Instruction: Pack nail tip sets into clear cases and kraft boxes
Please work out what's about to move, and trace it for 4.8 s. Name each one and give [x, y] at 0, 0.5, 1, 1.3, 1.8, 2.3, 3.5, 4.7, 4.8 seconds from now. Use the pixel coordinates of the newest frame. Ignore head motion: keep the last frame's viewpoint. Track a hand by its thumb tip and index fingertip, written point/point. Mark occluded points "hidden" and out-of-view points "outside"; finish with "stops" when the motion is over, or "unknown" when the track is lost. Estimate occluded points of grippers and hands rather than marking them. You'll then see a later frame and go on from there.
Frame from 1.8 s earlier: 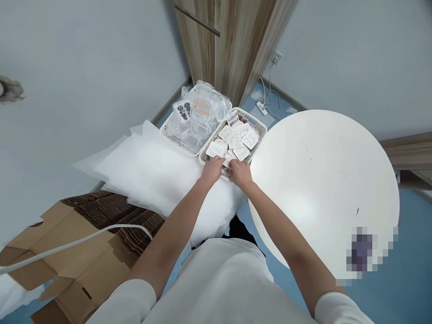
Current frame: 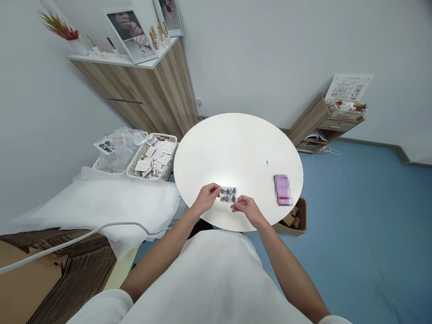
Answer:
white card of dark blue nail tips: [228, 194] [230, 189] [231, 191] [238, 193] [247, 194] [253, 195] [209, 185] [187, 171] [187, 171]
left hand: [221, 188]/[222, 193] [221, 191]/[221, 193] [225, 185]/[225, 189] [231, 192]/[230, 197] [241, 196]/[239, 200] [251, 205]/[245, 183] [205, 191]/[205, 176] [183, 178]/[184, 169] [183, 178]/[184, 168]
right hand: [236, 203]/[237, 204] [233, 194]/[234, 198] [236, 190]/[236, 195] [246, 188]/[244, 186] [253, 204]/[255, 186] [260, 205]/[260, 186] [215, 191]/[215, 178] [189, 178]/[192, 168] [189, 177]/[192, 168]

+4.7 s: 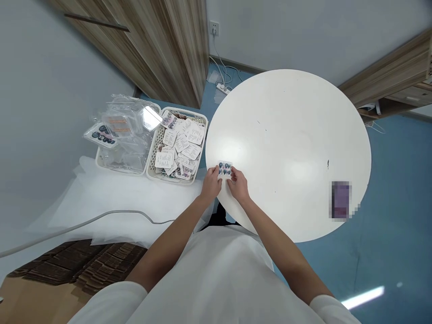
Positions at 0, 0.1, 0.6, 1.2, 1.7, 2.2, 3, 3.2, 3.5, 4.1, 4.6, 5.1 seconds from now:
clear hinged plastic case: hidden hidden hidden hidden hidden hidden [110, 156] [115, 159] [126, 162] [172, 189] [261, 231] [307, 254]
left hand: [220, 179]/[220, 166] [220, 179]/[220, 166] [222, 183]/[220, 168] [235, 213]/[233, 203] [214, 240]/[210, 226] [159, 195]/[149, 184] [105, 159]/[105, 153] [108, 161]/[104, 157] [123, 167]/[120, 163] [162, 199]/[164, 192] [253, 242]/[247, 231] [310, 251]/[301, 225]
right hand: [229, 181]/[231, 167] [229, 180]/[231, 166] [230, 184]/[230, 173] [246, 215]/[241, 208] [232, 232]/[225, 226] [176, 199]/[172, 192] [112, 173]/[109, 159] [117, 172]/[116, 163] [133, 170]/[137, 164] [183, 193]/[187, 173] [282, 232]/[274, 217] [325, 257]/[318, 247]

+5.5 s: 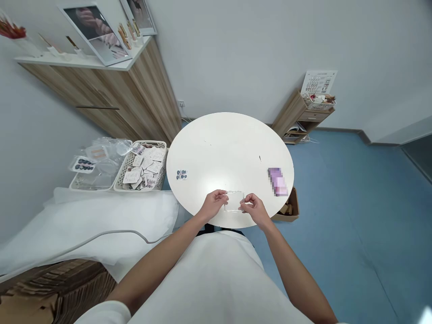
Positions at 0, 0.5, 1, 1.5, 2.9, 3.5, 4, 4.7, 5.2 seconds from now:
clear hinged plastic case: [234, 201] [235, 202] [242, 195] [245, 188] [249, 189] [247, 194] [241, 193] [236, 192] [235, 193]
left hand: [229, 198]/[228, 194] [229, 193]/[229, 196] [237, 188]/[236, 186] [247, 200]/[239, 177] [248, 198]/[240, 181] [244, 205]/[242, 200] [238, 204]/[235, 200] [232, 201]/[230, 195] [232, 207]/[228, 197]
right hand: [242, 204]/[247, 202] [244, 205]/[246, 201] [252, 208]/[248, 191] [256, 199]/[253, 186] [260, 200]/[259, 188] [257, 180]/[253, 186] [256, 192]/[250, 189] [243, 201]/[242, 193] [242, 209]/[244, 195]

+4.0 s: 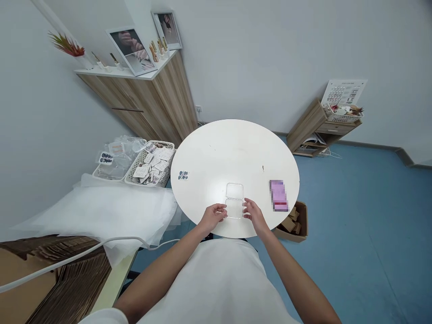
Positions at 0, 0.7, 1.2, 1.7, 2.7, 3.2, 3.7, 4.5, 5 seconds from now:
white card of dark blue nail tips: [183, 176] [183, 176] [183, 176] [183, 176] [183, 176] [183, 176] [183, 177] [184, 179] [185, 198]
left hand: [228, 213]/[227, 208] [226, 209]/[226, 203] [226, 215]/[223, 205] [227, 216]/[224, 203] [201, 224]/[200, 218] [165, 210]/[166, 204] [175, 184]/[175, 172] [177, 183]/[180, 172] [180, 205]/[182, 189]
right hand: [248, 204]/[244, 199] [236, 211]/[237, 202] [234, 219]/[240, 205] [235, 218]/[240, 203] [223, 212]/[220, 213] [182, 203]/[184, 200] [187, 184]/[191, 173] [188, 183]/[188, 173] [189, 206]/[191, 189]

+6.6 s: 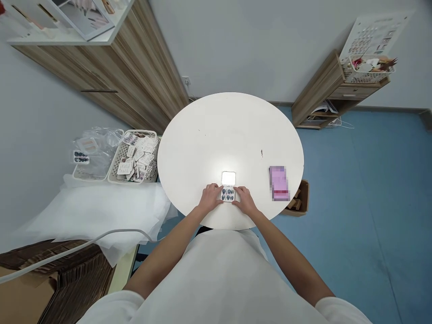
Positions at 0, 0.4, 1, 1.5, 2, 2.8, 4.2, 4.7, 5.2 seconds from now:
white card of dark blue nail tips: [227, 194] [228, 195] [228, 193] [227, 194] [227, 201] [242, 208] [240, 203] [236, 202] [216, 196]
clear hinged plastic case: [228, 188] [228, 188] [228, 188] [228, 189] [228, 196] [242, 201] [240, 204] [237, 202] [216, 196]
left hand: [222, 202]/[224, 188] [223, 202]/[225, 189] [223, 203]/[222, 186] [220, 198]/[220, 191] [221, 202]/[221, 198] [233, 209]/[233, 202] [235, 211]/[231, 200] [231, 209]/[228, 198] [210, 208]/[206, 191]
right hand: [234, 202]/[233, 188] [234, 202]/[233, 188] [234, 202]/[236, 186] [234, 203]/[234, 191] [236, 212]/[237, 197] [254, 192]/[247, 187] [252, 211]/[250, 203] [247, 208]/[247, 202] [224, 203]/[225, 190]

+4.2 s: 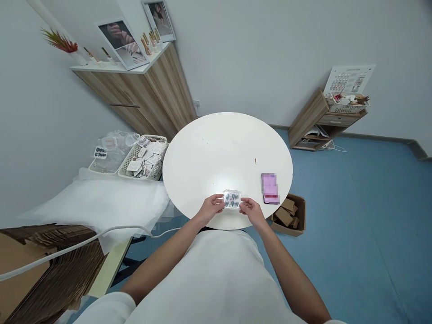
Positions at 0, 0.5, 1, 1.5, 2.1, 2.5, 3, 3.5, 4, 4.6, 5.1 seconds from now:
white card of dark blue nail tips: [232, 200] [229, 199] [211, 193] [178, 182] [176, 174] [173, 169] stops
clear hinged plastic case: [232, 200] [229, 199] [211, 193] [178, 181] [176, 174] [173, 168] stops
left hand: [226, 203]/[224, 196] [223, 203]/[221, 196] [205, 201]/[203, 188] [173, 188]/[171, 179] [170, 180]/[169, 173] [166, 177]/[166, 169] [166, 184]/[164, 177] [149, 215]/[149, 210] [129, 225]/[127, 219] [126, 225]/[123, 219] [116, 223]/[109, 217]
right hand: [241, 204]/[240, 200] [237, 202]/[238, 200] [217, 197]/[220, 188] [177, 183]/[186, 175] [172, 178]/[182, 171] [168, 175]/[179, 167] [171, 185]/[180, 176] [172, 199]/[174, 193] [138, 215]/[141, 210] [135, 204]/[133, 200] [121, 198]/[116, 191]

